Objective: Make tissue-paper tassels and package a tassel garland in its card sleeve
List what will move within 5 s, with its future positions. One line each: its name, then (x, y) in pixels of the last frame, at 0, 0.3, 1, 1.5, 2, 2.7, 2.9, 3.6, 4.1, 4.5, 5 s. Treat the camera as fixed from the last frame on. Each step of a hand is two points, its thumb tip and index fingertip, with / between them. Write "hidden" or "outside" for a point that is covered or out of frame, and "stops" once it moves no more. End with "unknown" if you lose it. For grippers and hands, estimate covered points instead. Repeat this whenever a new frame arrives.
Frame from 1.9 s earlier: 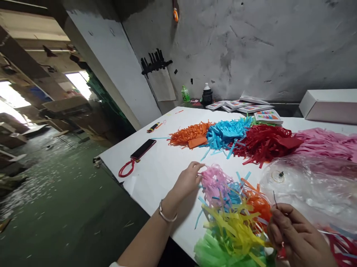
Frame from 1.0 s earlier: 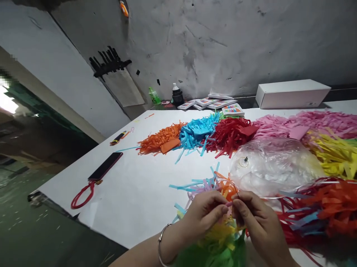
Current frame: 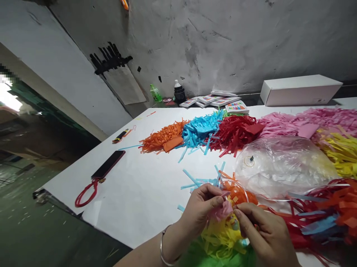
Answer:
multicolored tassel garland: (222, 243) (222, 245) (222, 247) (224, 252) (223, 250) (243, 238) (238, 242) (213, 243) (221, 247) (223, 259) (253, 265)
pink tissue tassel: (223, 209) (223, 209) (225, 210) (214, 205) (226, 215) (237, 199) (235, 206) (226, 217) (220, 224) (228, 239) (237, 251)
red tissue tassel: (298, 222) (298, 222) (298, 222) (298, 222) (298, 222) (298, 222) (298, 222) (334, 240) (245, 179) (244, 197) (236, 226)
blue tissue tassel: (200, 184) (200, 184) (200, 184) (200, 184) (200, 184) (210, 195) (212, 198) outside (213, 196) (207, 220) (240, 213)
thin metal needle: (231, 205) (230, 204) (231, 204) hidden hidden hidden hidden hidden hidden hidden (266, 183)
left hand: (225, 198)/(220, 197) (226, 201)/(219, 196) (229, 205)/(220, 202) (233, 217)/(232, 221) (214, 191)/(222, 185) (202, 189)/(209, 176) (204, 181)/(211, 179) (290, 224)/(297, 226) (201, 170)/(211, 168) (226, 188)/(229, 182) (219, 211)/(231, 209)
right hand: (237, 214)/(232, 220) (234, 217)/(232, 226) (234, 215)/(233, 226) (234, 204)/(234, 212) (240, 197)/(240, 207) (264, 209)/(266, 221) (259, 245)/(254, 247) outside outside outside (266, 195)/(261, 199)

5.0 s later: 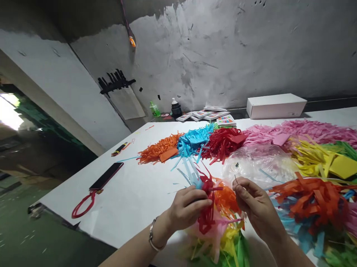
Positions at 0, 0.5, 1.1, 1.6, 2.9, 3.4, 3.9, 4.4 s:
multicolored tassel garland: (223, 241) (219, 248) (221, 250) (221, 249) (211, 249) (218, 249) (217, 245) (214, 245)
pink tissue tassel: (212, 232) (200, 233) (194, 237) hidden (197, 226) (194, 230) hidden hidden
red tissue tassel: (206, 206) (213, 209) (211, 220) (213, 220) (208, 218) (211, 229) (211, 217) (211, 217)
blue tissue tassel: (195, 182) (196, 198) (202, 213) (204, 209) (196, 195) (204, 199) (205, 213) (204, 217)
thin metal needle: (236, 179) (224, 191) hidden hidden hidden hidden hidden hidden
left hand: (201, 204)/(211, 202) (204, 194)/(214, 191) (216, 192)/(213, 197) (213, 193)/(215, 194) (196, 171)/(195, 174) (190, 176)/(187, 175) (212, 203)/(215, 207) (208, 200)/(215, 202)
right hand: (234, 187)/(233, 193) (227, 195)/(226, 198) (224, 200)/(220, 203) (225, 199)/(223, 208) (217, 222)/(210, 222) (229, 200)/(225, 205) (227, 200)/(225, 204) (218, 208)/(214, 212)

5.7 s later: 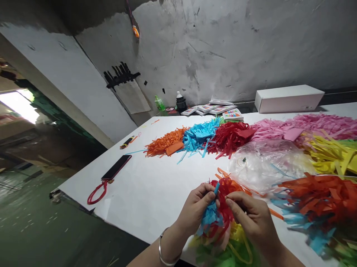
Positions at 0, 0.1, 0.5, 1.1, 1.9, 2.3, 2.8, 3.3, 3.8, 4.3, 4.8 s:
multicolored tassel garland: (224, 239) (224, 239) (225, 238) (225, 237) (230, 232) (215, 209) (211, 211) (208, 212) (210, 218) (221, 228) (221, 231)
red tissue tassel: (225, 208) (225, 208) (225, 207) (223, 210) (221, 191) (222, 196) (215, 201) (210, 205) (210, 202) hidden hidden
blue tissue tassel: (211, 214) (211, 214) (212, 213) (215, 217) (218, 242) (208, 216) (203, 220) (198, 223) (201, 223) (208, 225) (208, 231)
orange tissue tassel: (237, 188) (237, 188) (237, 188) (237, 188) (237, 188) (238, 190) (222, 181) (215, 173) (192, 161) (216, 188) (221, 202)
left hand: (216, 193)/(215, 196) (217, 193)/(216, 197) (216, 192)/(215, 196) (222, 198)/(221, 202) (233, 228)/(237, 231) (228, 178)/(233, 177) (214, 176)/(225, 165) (208, 165)/(211, 167) (196, 163)/(195, 163) (208, 177)/(207, 180) (222, 191)/(229, 191)
right hand: (228, 202)/(223, 206) (227, 203)/(223, 207) (228, 204)/(224, 206) (224, 201)/(225, 211) (241, 191)/(239, 200) (221, 243)/(225, 245) unknown

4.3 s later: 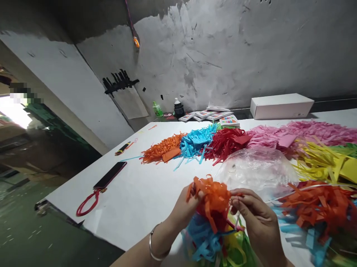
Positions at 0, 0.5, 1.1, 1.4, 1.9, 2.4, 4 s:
multicolored tassel garland: (218, 241) (217, 243) (216, 246) (217, 246) (216, 246) (217, 246) (337, 236)
blue tissue tassel: (204, 237) (203, 244) (205, 248) (204, 248) (206, 247) (205, 248) hidden
orange tissue tassel: (212, 197) (216, 212) (212, 214) (213, 214) (215, 214) (217, 214) hidden
left hand: (204, 186)/(203, 189) (218, 200)/(225, 200) (214, 198)/(217, 204) (214, 197)/(218, 204) (212, 204)/(217, 211) (212, 211)/(219, 216) (138, 159)/(138, 163)
right hand: (234, 201)/(231, 206) (231, 198)/(229, 203) (222, 205)/(218, 214) (223, 208)/(215, 209) (221, 205)/(221, 220) (221, 205)/(223, 215) unknown

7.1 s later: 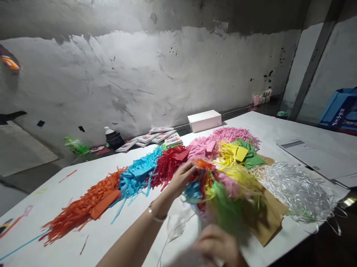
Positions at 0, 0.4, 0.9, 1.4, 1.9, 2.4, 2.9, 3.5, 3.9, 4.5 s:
multicolored tassel garland: (220, 191) (149, 219) (137, 245) (139, 256) (141, 252) (135, 266) outside outside outside outside
left hand: (200, 166)/(199, 171) (111, 213)/(105, 215) (105, 227)/(106, 230) (116, 235)/(120, 240) (111, 263)/(116, 259) outside/(118, 265) (94, 256)/(113, 260) outside/(146, 260) outside/(151, 261) outside
right hand: (212, 246)/(203, 237) (212, 196)/(207, 191) (166, 229)/(159, 226) (167, 230)/(163, 228) (172, 227)/(165, 226) (175, 236)/(172, 238) (171, 231)/(173, 243) (165, 235)/(165, 249) (167, 240)/(168, 256) (171, 241)/(174, 254)

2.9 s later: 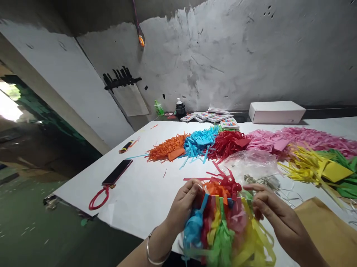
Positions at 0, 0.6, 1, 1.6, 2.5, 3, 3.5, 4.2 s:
multicolored tassel garland: (223, 219) (225, 227) (220, 216) (225, 229) (219, 212) (218, 210) (221, 202) (211, 200)
left hand: (199, 183)/(203, 193) (221, 211)/(223, 208) (223, 213)/(227, 211) (228, 222)/(229, 220) (196, 188)/(203, 189) (192, 188)/(198, 188) (203, 167)/(204, 177) (220, 231)/(223, 232)
right hand: (256, 202)/(253, 212) (250, 202)/(244, 212) (249, 206)/(245, 218) (254, 209)/(251, 220) (262, 206)/(254, 205) (262, 202)/(255, 204) (240, 179)/(244, 188) (217, 209)/(223, 223)

